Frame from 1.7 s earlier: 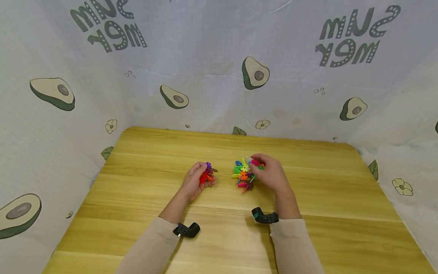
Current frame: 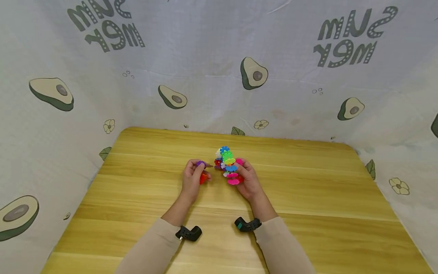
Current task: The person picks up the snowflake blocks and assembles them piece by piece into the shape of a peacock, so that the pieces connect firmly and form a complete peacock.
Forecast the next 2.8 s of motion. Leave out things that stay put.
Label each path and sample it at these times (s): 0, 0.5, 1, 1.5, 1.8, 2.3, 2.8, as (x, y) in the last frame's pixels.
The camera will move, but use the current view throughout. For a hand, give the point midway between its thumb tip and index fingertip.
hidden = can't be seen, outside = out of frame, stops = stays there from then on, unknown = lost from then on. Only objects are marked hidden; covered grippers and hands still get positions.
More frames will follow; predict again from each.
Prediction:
small purple and red snowflake block cluster: (203, 172) (205, 174) (206, 174) (209, 172) (211, 170) (219, 162) (218, 164)
left hand: (211, 164) (216, 167) (217, 168) (219, 164) (221, 163) (231, 157) (221, 155)
right hand: (243, 163) (238, 165) (236, 165) (239, 166) (238, 167) (242, 175) (245, 173)

